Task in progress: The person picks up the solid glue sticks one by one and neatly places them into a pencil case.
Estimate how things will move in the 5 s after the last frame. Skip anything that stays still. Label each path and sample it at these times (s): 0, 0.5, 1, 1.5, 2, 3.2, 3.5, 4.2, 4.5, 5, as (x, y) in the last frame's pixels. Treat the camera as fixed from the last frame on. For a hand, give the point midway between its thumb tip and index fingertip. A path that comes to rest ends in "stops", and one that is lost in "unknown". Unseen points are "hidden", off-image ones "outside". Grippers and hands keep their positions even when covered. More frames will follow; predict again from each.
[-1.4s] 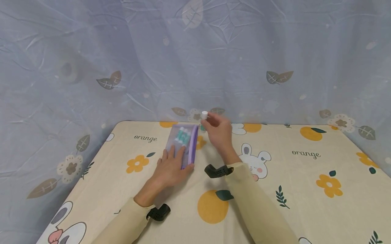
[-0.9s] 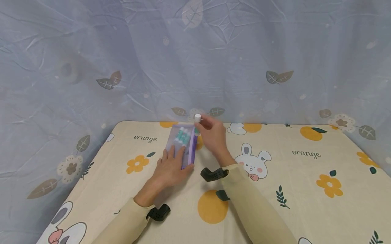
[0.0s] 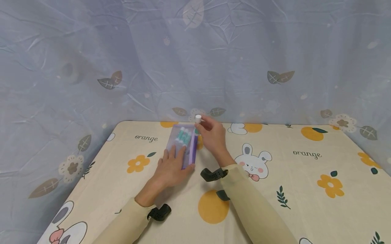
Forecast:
teal glue stick with white cap: (197, 124) (197, 130) (198, 134) (199, 135) (198, 136) (195, 140) (191, 140) (190, 140) hidden hidden
right hand: (196, 119) (197, 124) (197, 129) (198, 130) (198, 132) (195, 138) (195, 138) (197, 135) stops

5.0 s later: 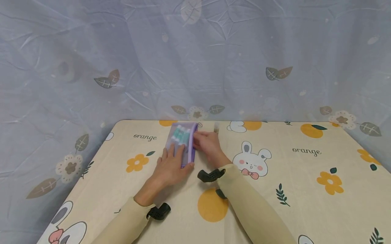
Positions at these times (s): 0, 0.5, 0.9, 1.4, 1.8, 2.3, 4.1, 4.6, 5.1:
right hand: (193, 133) (194, 131) (193, 127) (193, 120) (196, 115) (197, 114) (220, 105) (219, 110) (215, 118)

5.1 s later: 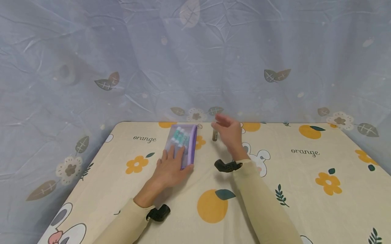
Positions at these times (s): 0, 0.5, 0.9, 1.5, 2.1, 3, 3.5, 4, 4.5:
dark glue stick with translucent cap: (215, 134) (215, 134) (215, 133) (215, 132) (215, 132) (209, 133) (201, 135) stops
right hand: (213, 119) (212, 124) (213, 126) (213, 128) (215, 128) (207, 131) (200, 132) (201, 134) (198, 136)

